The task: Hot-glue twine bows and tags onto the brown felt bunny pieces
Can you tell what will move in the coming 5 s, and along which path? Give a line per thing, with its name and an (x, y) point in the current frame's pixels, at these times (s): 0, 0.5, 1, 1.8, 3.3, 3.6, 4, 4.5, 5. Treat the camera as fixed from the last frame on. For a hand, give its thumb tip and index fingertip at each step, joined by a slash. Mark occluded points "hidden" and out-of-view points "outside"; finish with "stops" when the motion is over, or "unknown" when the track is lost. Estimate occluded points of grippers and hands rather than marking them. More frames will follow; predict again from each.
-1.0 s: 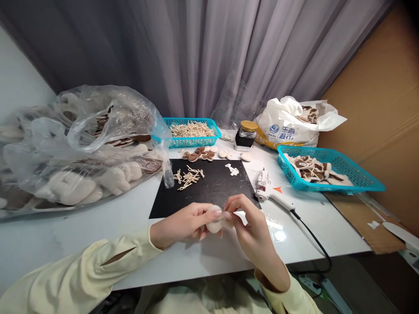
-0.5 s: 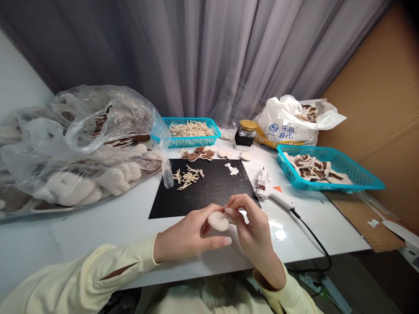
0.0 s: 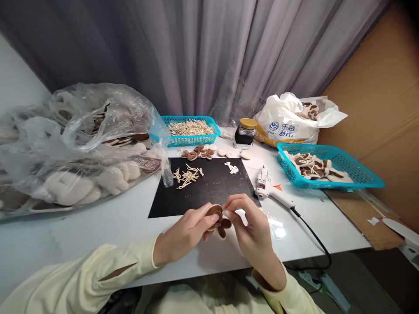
brown and white felt bunny: (218, 219) (220, 217) (221, 223) (221, 214) (218, 212) (217, 208) (218, 211) stops
white hot glue gun: (270, 190) (270, 190) (270, 190) (270, 190) (270, 190) (276, 203) (288, 232) (280, 231) (271, 227)
left hand: (219, 212)/(218, 230) (223, 216)/(222, 222) (224, 217)/(224, 222) (223, 218)/(221, 215) (219, 209)/(219, 211) (217, 205)/(218, 206) (218, 207)/(221, 208) stops
right hand: (231, 211)/(228, 219) (228, 211)/(226, 219) (232, 219)/(220, 217) (231, 212)/(226, 217) (278, 200)/(273, 189) unknown

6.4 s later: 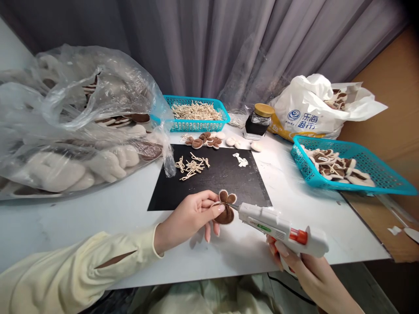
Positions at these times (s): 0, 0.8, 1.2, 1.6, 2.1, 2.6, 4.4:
brown and white felt bunny: (225, 208) (229, 206) (228, 205) (228, 206) (228, 209) (226, 210) (214, 209)
white hot glue gun: (280, 230) (286, 230) (284, 231) (285, 230) (287, 242) (289, 261) (267, 172)
left hand: (228, 207)/(225, 210) (230, 206)/(230, 208) (229, 207)/(228, 208) (229, 207)/(228, 208) (229, 208)/(229, 211) (225, 209)/(230, 208) (215, 212)/(222, 206)
right hand: (278, 244)/(271, 250) (279, 246)/(279, 259) (278, 246)/(268, 247) (277, 245)/(273, 251) (281, 250)/(273, 251) (304, 255)/(293, 264) (199, 160)/(196, 166)

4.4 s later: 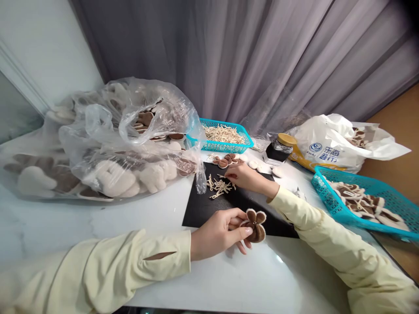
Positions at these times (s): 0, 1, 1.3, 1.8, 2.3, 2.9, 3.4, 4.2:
brown and white felt bunny: (254, 227) (253, 219) (253, 220) (254, 221) (250, 211) (259, 221) stops
cream twine bow: (225, 178) (257, 213) (254, 212) (255, 212) (268, 216) (270, 214) hidden hidden
left hand: (260, 229)/(259, 225) (255, 221)/(257, 220) (256, 222)/(257, 221) (257, 222)/(256, 224) (253, 211)/(254, 206) (256, 222)/(263, 221) stops
right hand: (229, 176)/(226, 182) (271, 219)/(266, 222) (268, 218)/(259, 219) (268, 219)/(258, 217) (279, 220)/(274, 218) (275, 214)/(268, 212) (270, 217)/(264, 220) (263, 216)/(256, 213)

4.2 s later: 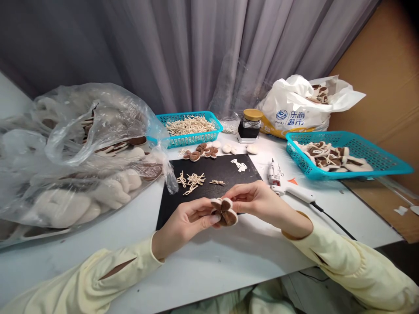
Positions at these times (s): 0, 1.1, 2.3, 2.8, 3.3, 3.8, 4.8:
brown and white felt bunny: (225, 213) (227, 211) (227, 215) (226, 217) (223, 211) (221, 208) (220, 203)
white hot glue gun: (283, 186) (283, 186) (283, 186) (283, 186) (283, 186) (283, 186) (313, 224)
cream twine bow: hidden (225, 210) (226, 211) (225, 212) (220, 205) (220, 203) (219, 198)
left hand: (220, 217)/(228, 209) (227, 216)/(232, 209) (224, 212)/(227, 219) (223, 212)/(224, 218) (230, 219)/(230, 208) (228, 217)/(227, 203) (226, 215)/(227, 208)
right hand: (225, 208)/(221, 206) (231, 213)/(234, 203) (230, 213)/(232, 197) (229, 214)/(233, 196) (229, 207)/(232, 189) (239, 209)/(232, 186) (301, 232)/(287, 224)

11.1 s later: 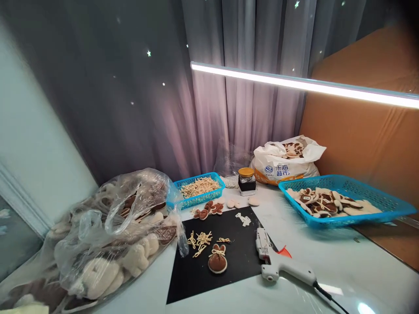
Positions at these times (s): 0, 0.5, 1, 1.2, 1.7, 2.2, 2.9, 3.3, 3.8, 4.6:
white hot glue gun: (275, 261) (279, 258) (285, 260) (286, 259) (283, 261) (287, 268) (285, 266) (284, 265) (284, 266) (285, 274)
long clear glue stick: hidden outside (400, 305) (392, 300) (369, 298) (378, 308) outside outside outside outside

